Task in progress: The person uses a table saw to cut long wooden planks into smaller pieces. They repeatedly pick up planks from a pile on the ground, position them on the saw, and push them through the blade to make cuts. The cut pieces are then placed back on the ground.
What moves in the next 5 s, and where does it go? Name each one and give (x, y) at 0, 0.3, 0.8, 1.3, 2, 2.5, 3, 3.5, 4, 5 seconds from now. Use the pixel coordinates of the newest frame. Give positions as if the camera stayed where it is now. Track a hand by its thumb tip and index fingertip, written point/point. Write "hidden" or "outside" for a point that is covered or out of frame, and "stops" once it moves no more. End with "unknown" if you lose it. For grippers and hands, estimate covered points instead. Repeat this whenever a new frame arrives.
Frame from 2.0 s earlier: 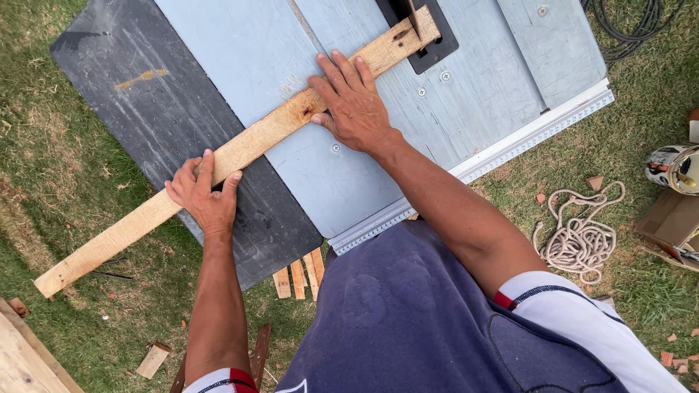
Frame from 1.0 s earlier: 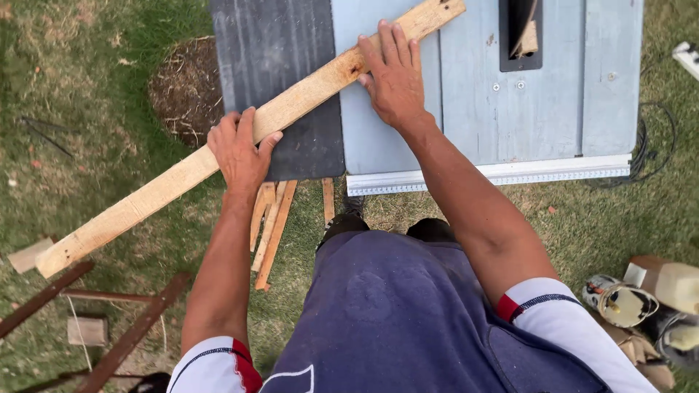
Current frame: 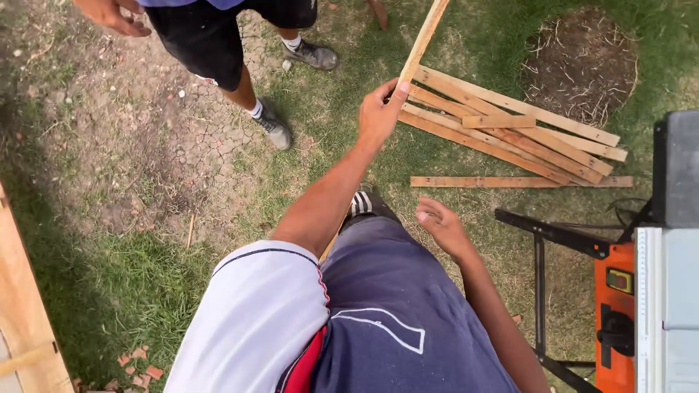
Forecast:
long pale plank with a dark knot: (398, 96) (340, 23) hidden hidden hidden hidden hidden hidden hidden hidden
short pale wooden piece: hidden hidden hidden hidden outside outside outside (466, 3) outside (604, 219)
left hand: (408, 85)/(400, 81) (339, 13)/(338, 7) outside outside outside outside outside (439, 15)/outside (429, 122)/(446, 121) (405, 129)/(405, 121)
right hand: (418, 215)/(420, 197) (387, 190)/(388, 179) (387, 142)/(391, 140) (386, 15)/(388, 16) outside outside outside outside/(444, 7) (455, 343)/(462, 357) (534, 229)/(551, 236)

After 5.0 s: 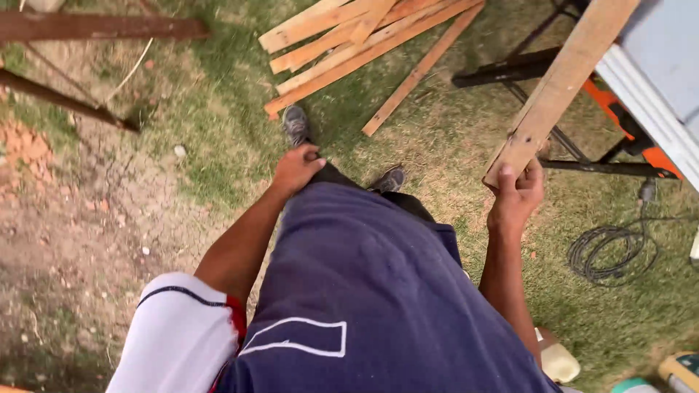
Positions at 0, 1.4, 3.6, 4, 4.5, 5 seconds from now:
short pale wooden piece: (562, 87) (326, 38) (248, 44) stops
short orange-toned wooden piece: (374, 16) (289, 50) (228, 34) stops
long orange-toned plank with nail marks: (328, 27) (328, 27) hidden (477, 135) (361, 151) (594, 62)
medium-length wooden plank: hidden hidden outside outside (475, 251) outside
left hand: (326, 162)/(318, 149) (291, 48)/(284, 59) outside outside (388, 225)/(427, 190) (604, 114)/(661, 97)
right hand: (510, 162)/(529, 151) (303, 37)/(299, 36) unknown

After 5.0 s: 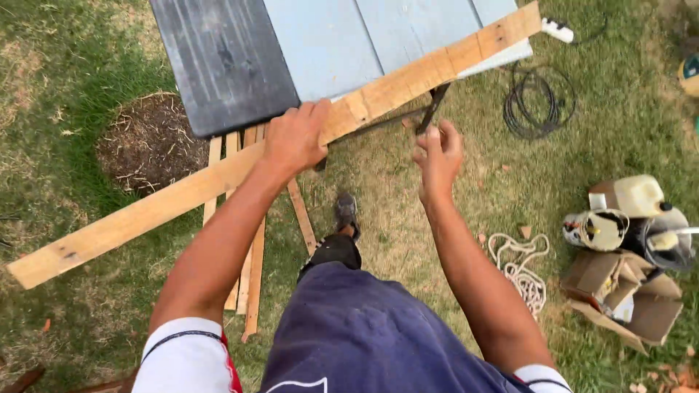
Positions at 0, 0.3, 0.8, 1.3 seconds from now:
long orange-toned plank with nail marks: (278, 151) (289, 95) (285, 93) (313, 80)
medium-length wooden plank: (388, 93) (384, 51) (367, 60) (442, 36)
left hand: (322, 152)/(326, 118) (338, 95)/(338, 48) (304, 102)/(290, 66) (388, 87)/(377, 37)
right hand: (434, 134)/(439, 127) (398, 74)/(409, 38) (416, 60)/(403, 30) (492, 44)/outside

